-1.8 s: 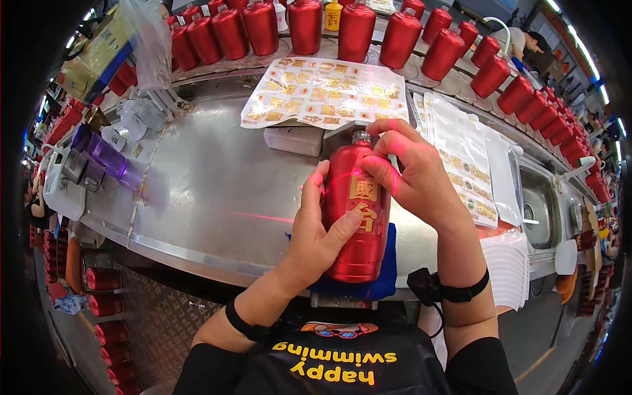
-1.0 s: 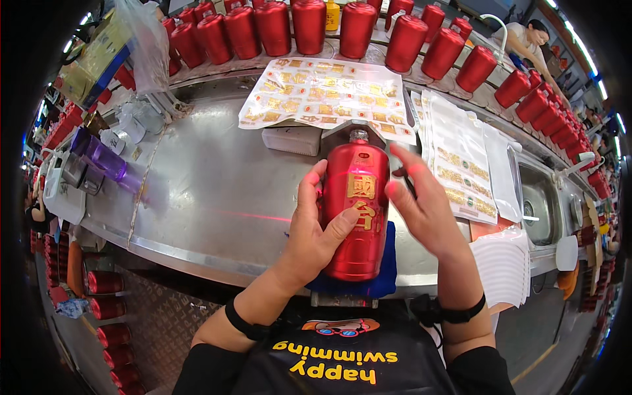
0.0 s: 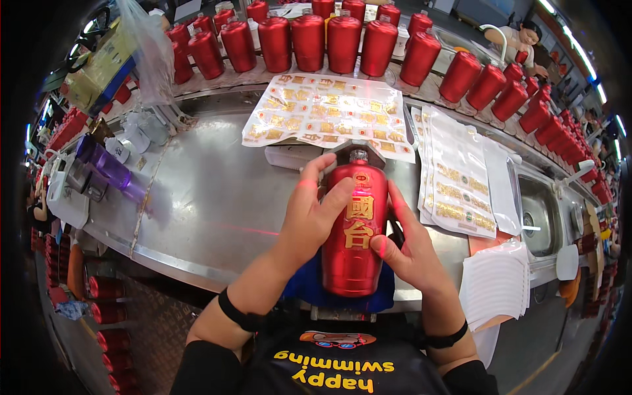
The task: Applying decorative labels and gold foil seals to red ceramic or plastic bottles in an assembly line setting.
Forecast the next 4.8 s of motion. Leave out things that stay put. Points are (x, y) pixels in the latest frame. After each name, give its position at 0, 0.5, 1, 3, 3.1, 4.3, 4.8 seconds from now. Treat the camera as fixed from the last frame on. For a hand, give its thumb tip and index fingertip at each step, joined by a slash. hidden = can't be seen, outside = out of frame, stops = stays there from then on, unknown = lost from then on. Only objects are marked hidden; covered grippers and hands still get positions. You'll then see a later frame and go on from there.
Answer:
dark green squeegee card: hidden hidden hidden hidden hidden (399, 232) (417, 237)
left hand: (347, 183)/(330, 158) (360, 180)/(342, 157) (363, 210)/(337, 163) (358, 169)/(349, 163) (357, 169)/(349, 163) (350, 168)/(350, 163) (355, 235)/(377, 198)
right hand: (369, 243)/(391, 184) (365, 244)/(391, 185) (364, 249)/(390, 187) (369, 241)/(389, 190) (369, 241)/(389, 190) (379, 243)/(396, 192) (412, 233)/(417, 221)

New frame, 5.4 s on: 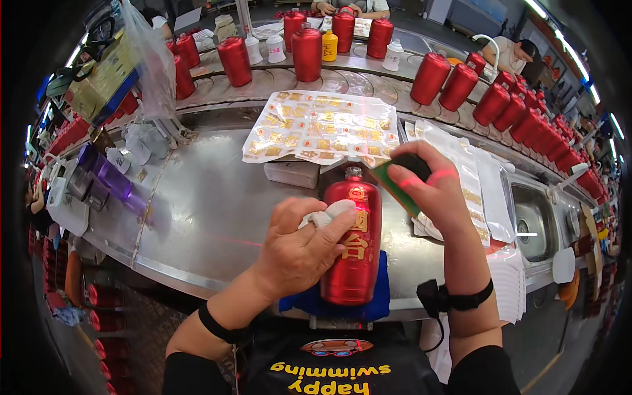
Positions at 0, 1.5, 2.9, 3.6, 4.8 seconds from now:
gold label strip with green emblem: (458, 191) (458, 191) (458, 191) (463, 174) (385, 262)
left hand: (339, 242)/(353, 209) (344, 269)/(330, 211) (341, 288)/(348, 252) (329, 291)/(339, 259) (354, 253)/(355, 222)
right hand: (390, 172)/(395, 159) (378, 201)/(384, 186) (464, 223)/(457, 215) (480, 170)/(472, 163) (420, 228)/(446, 222)

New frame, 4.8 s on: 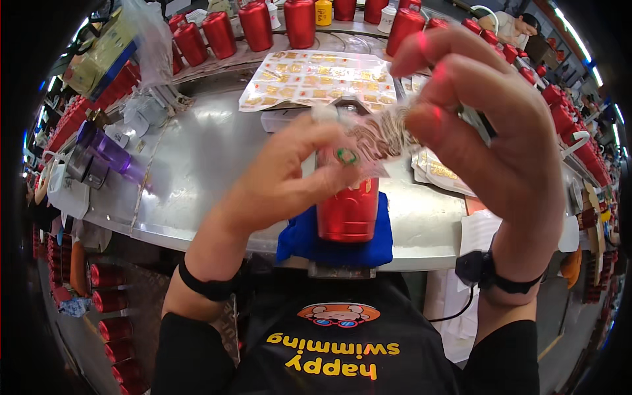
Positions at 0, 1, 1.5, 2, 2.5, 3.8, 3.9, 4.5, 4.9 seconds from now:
red bottle with gold characters: (349, 190) (349, 190) (349, 190) (349, 190) (349, 190) (343, 176) (346, 176) stops
gold label strip with green emblem: (373, 140) (351, 208) (352, 206) (352, 206) (347, 208) (335, 206) (337, 206) (338, 206) (344, 205)
left hand: (349, 180)/(350, 151) (323, 203)/(319, 211) (323, 201)/(319, 209) (322, 202)/(318, 209) (319, 231)/(303, 187) (342, 239)/(307, 181) (340, 241)/(307, 182) (343, 215)/(315, 157) (361, 210)/(322, 150)
right hand: (410, 126)/(438, 127) (404, 208)/(410, 219) (402, 207)/(407, 217) (399, 206)/(404, 217) (391, 223)/(401, 187) (383, 237)/(383, 202) (403, 225)/(406, 196) (406, 215)/(409, 204) (405, 210)/(406, 195)

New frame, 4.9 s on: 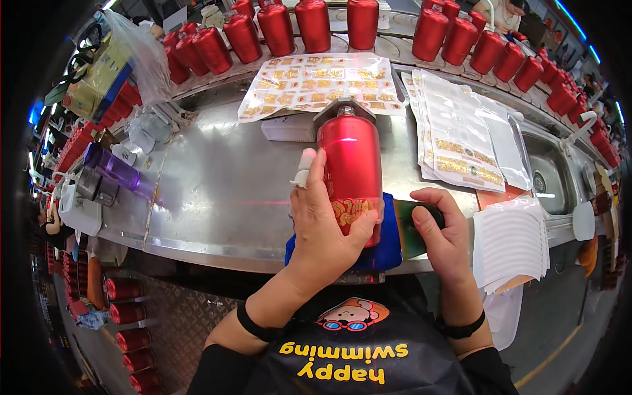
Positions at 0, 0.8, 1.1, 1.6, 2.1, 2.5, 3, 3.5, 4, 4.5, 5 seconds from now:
dark green squeegee card: (415, 226) (392, 209) (400, 227) (390, 229) (395, 228) (392, 230) (404, 197) (393, 187) (380, 177) (389, 169) (354, 210)
left hand: (367, 215)/(322, 155) (363, 245)/(325, 185) (363, 251)/(336, 194) (367, 250)/(352, 202) (367, 251)/(361, 208) (368, 249)/(360, 203) (361, 253)/(379, 233) (347, 242)/(315, 185) (357, 244)/(320, 178) stops
right hand: (413, 211)/(414, 195) (389, 197)/(390, 186) (396, 213)/(394, 199) (382, 217)/(382, 202) (389, 212)/(390, 201) (385, 215)/(386, 201) (393, 199)/(401, 184) (366, 235)/(365, 218) (373, 186)/(378, 171) (368, 186)/(372, 173) (366, 225)/(355, 210)

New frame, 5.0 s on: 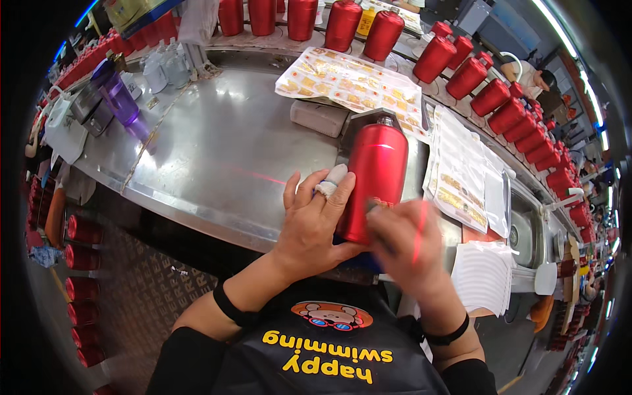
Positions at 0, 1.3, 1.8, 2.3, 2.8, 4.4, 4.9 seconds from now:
dark green squeegee card: (376, 213) (399, 227) (396, 231) (407, 245) (405, 244) (396, 237) (396, 244)
left hand: (362, 245)/(350, 175) (359, 244)/(348, 181) (351, 256)/(354, 216) (350, 226)/(333, 174) (358, 222)/(336, 170) stops
right hand: (380, 229)/(381, 214) (405, 213)/(407, 210) (399, 220)/(398, 220) (410, 231)/(408, 225) (408, 229)/(408, 224) (391, 252)/(380, 229) (403, 233)/(403, 226)

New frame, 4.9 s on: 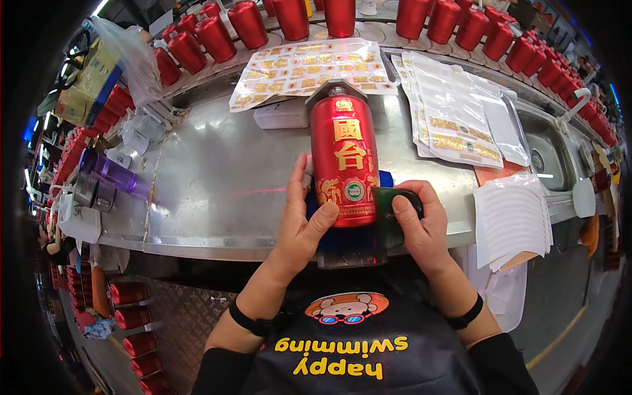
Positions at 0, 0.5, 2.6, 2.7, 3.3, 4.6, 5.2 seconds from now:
gold label strip with green emblem: (352, 190) (348, 192) (327, 188) (329, 188) (329, 188) (344, 184) (337, 190)
translucent white cover sheet: (512, 219) (512, 219) (507, 218) (506, 218) (502, 217) (500, 214) (491, 214)
left hand: (335, 205)/(309, 160) (322, 242)/(332, 221) (327, 243)/(341, 227) (327, 242)/(341, 226) (327, 253)/(350, 240) (362, 251)/(377, 240) (481, 242)/(475, 243)
right hand: (395, 199)/(396, 191) (392, 199)/(391, 193) (523, 251)/(525, 251) (530, 250)/(532, 251) (512, 244)/(514, 243) (535, 254)/(539, 255) (486, 283)/(506, 268)

